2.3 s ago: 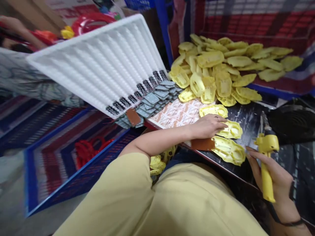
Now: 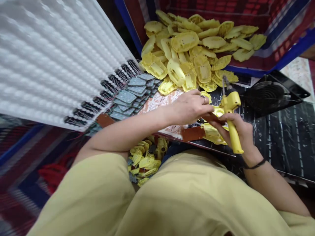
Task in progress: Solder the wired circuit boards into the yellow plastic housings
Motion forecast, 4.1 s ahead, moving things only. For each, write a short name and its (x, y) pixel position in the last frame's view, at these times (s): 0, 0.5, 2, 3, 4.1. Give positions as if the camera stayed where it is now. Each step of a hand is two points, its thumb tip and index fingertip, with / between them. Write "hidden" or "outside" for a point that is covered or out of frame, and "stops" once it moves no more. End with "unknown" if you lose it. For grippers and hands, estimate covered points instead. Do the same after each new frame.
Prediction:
yellow soldering gun: (230, 111) (244, 119) (272, 143) (251, 133) (254, 138)
wired circuit board: (211, 118) (220, 119) hidden hidden hidden
left hand: (206, 113)/(210, 113) (225, 101)/(219, 103) (208, 117)/(208, 118) stops
right hand: (212, 125)/(218, 121) (224, 125)/(227, 127) (264, 143)/(276, 131) (244, 139)/(251, 137) (249, 140)/(254, 142)

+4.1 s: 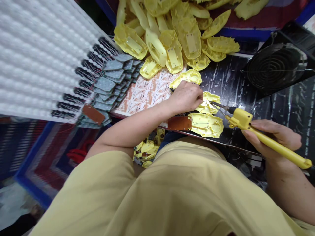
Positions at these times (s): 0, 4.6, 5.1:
yellow soldering gun: (248, 125) (253, 111) (253, 114)
yellow plastic housing: (206, 125) (168, 148) hidden
yellow plastic housing: (207, 103) (178, 119) hidden
wired circuit board: (180, 123) (151, 125) hidden
left hand: (198, 100)/(199, 104) (161, 127)/(172, 118) (129, 157)/(140, 141)
right hand: (241, 127)/(247, 130) (247, 119)/(262, 110) unknown

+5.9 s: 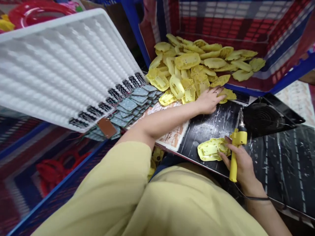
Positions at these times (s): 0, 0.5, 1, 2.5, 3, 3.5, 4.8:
yellow soldering gun: (237, 144) (248, 145) (234, 144) hidden hidden (238, 151) (249, 185)
yellow plastic housing: (226, 94) (219, 84) (204, 137) (207, 130) stops
yellow plastic housing: (220, 81) (236, 65) (200, 121) (195, 116) stops
left hand: (213, 107)/(224, 96) (220, 87)/(224, 75) (190, 139)/(200, 134) (137, 85)/(140, 84) (141, 78)/(145, 76) (134, 51)/(139, 59) (203, 145)/(201, 146)
right hand: (221, 150)/(224, 146) (227, 148)/(230, 145) (217, 153)/(221, 148) unknown

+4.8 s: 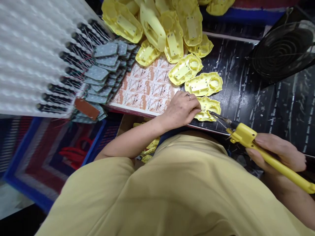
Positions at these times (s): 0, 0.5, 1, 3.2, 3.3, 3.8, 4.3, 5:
yellow soldering gun: (249, 140) (245, 138) (249, 135) hidden (235, 84) (227, 80) (221, 81) (241, 68)
yellow plastic housing: (203, 84) (203, 84) (203, 84) (203, 84) (203, 84) (201, 87) (202, 90) (209, 92)
wired circuit board: hidden hidden hidden hidden hidden hidden (98, 17) (173, 85)
left hand: (198, 108)/(197, 110) (198, 108)/(197, 110) (197, 107)/(196, 111) (199, 110)/(198, 113) (201, 109)/(199, 110) (114, 38)/(118, 36) outside (187, 49)/(177, 55)
right hand: (241, 146)/(249, 144) (241, 145)/(241, 144) (245, 141)/(252, 134) unknown

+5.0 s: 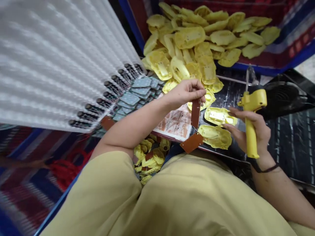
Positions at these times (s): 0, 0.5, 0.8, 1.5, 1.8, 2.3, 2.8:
yellow soldering gun: (252, 108) (266, 104) (259, 100) (282, 140) (262, 145) (259, 142) (263, 144)
wired circuit board: (195, 113) (209, 128) (192, 118) hidden hidden hidden hidden
left hand: (210, 91)/(201, 93) (230, 119)/(221, 117) (221, 114)/(219, 116) (213, 116)/(214, 118) stops
right hand: (222, 125)/(230, 115) (231, 117)/(243, 114) (231, 116)/(236, 108) (268, 150)/(278, 128) (256, 149)/(265, 142) (251, 146)/(257, 148) (254, 149)/(260, 148)

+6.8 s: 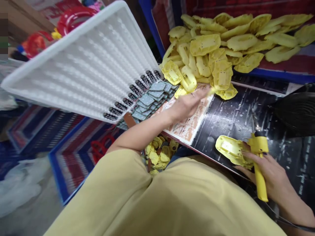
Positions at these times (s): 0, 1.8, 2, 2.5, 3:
yellow soldering gun: (258, 152) (266, 139) (263, 138) (194, 107) (193, 107)
yellow plastic housing: (234, 151) (222, 144) stops
yellow plastic housing: (206, 89) (211, 124) stops
wired circuit board: hidden (175, 110) (173, 133) (167, 134) (172, 131)
left hand: (197, 102)/(210, 93) (179, 111)/(188, 109) (168, 133)/(177, 138) (161, 132)/(171, 138) (163, 127)/(169, 131)
right hand: (237, 162)/(238, 153) (237, 147)/(245, 142) (234, 148)/(242, 141) (189, 120)/(184, 117) (189, 123)/(188, 117)

